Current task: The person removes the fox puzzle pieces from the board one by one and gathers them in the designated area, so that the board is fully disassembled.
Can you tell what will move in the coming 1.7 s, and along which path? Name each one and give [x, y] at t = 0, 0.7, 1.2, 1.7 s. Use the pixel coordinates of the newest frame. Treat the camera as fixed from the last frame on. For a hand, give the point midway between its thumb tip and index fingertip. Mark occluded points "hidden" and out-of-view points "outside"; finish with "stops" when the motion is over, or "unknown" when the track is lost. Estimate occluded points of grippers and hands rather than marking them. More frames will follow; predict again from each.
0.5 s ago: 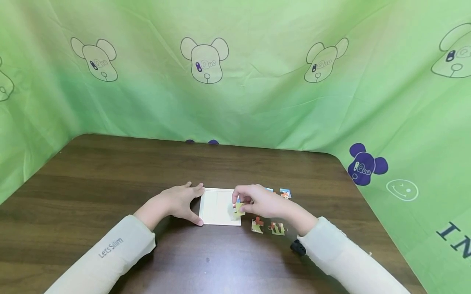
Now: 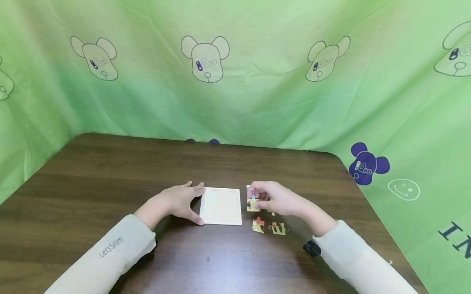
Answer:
yellow-green jigsaw puzzle piece: [253, 204] [285, 204] [296, 220] hidden
right hand: [265, 204] [295, 202] [306, 216] unknown

